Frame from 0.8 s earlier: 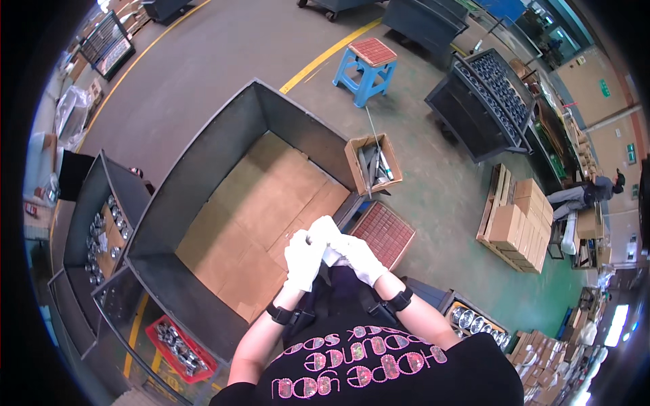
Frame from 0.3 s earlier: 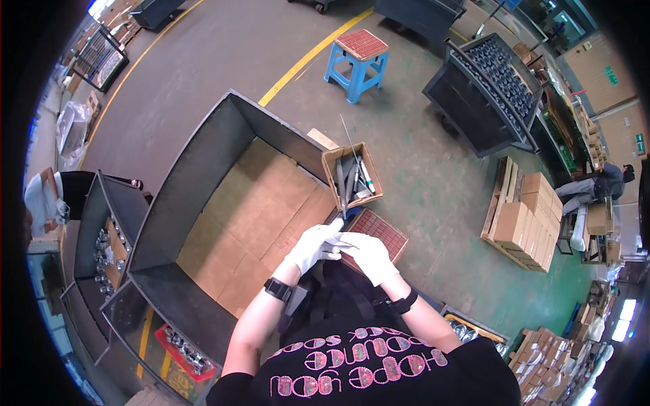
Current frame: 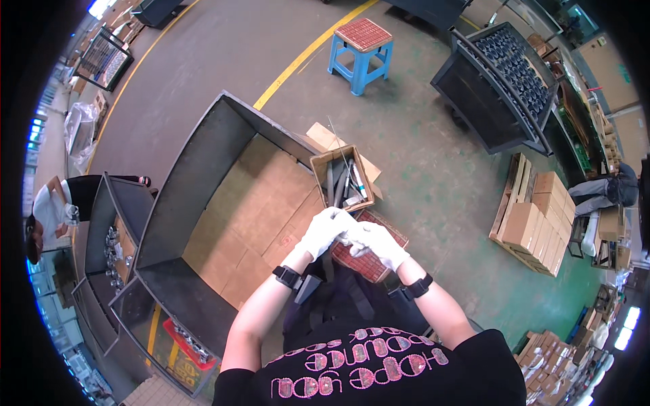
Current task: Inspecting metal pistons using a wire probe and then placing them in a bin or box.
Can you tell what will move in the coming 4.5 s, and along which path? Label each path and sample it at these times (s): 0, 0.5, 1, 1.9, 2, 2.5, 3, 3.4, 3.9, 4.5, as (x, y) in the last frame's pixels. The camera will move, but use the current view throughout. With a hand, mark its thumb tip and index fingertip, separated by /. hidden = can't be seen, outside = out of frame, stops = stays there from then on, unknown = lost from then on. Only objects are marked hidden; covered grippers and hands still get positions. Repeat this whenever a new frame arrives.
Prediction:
left hand: (346, 220)/(344, 217) (336, 221)/(334, 202) (355, 219)/(350, 196) (364, 185)/(365, 181) (362, 185)/(363, 181) (354, 188)/(359, 177) (362, 182)/(364, 180) (360, 185)/(364, 182) (364, 182)/(365, 180) (330, 208)/(337, 195)
right hand: (354, 231)/(347, 231) (369, 182)/(364, 172) (374, 185)/(375, 177) (375, 195)/(376, 195) (374, 197)/(375, 198) (369, 185)/(376, 198) (374, 184)/(384, 202) (368, 180)/(383, 193) (374, 196)/(378, 201) (370, 192)/(379, 191)

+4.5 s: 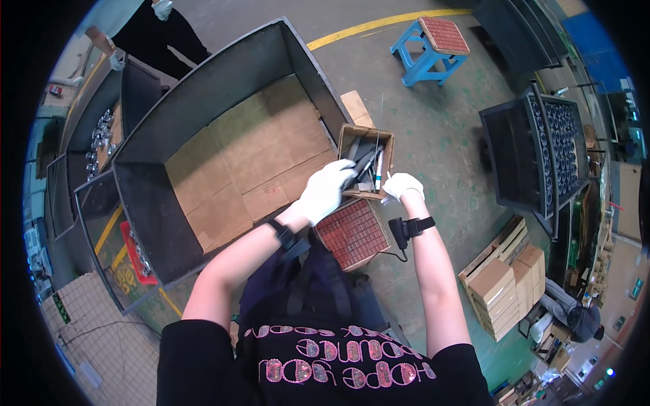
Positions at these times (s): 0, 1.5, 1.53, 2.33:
small cardboard box of tools: (366, 161) (362, 164) (362, 164) (364, 227)
left hand: (340, 184)/(353, 174) (284, 227)/(292, 218) (284, 227)/(293, 218) (259, 217)/(272, 215)
right hand: (383, 186)/(391, 188) (389, 160)/(404, 149) (388, 160)/(404, 149) (369, 239)/(368, 245)

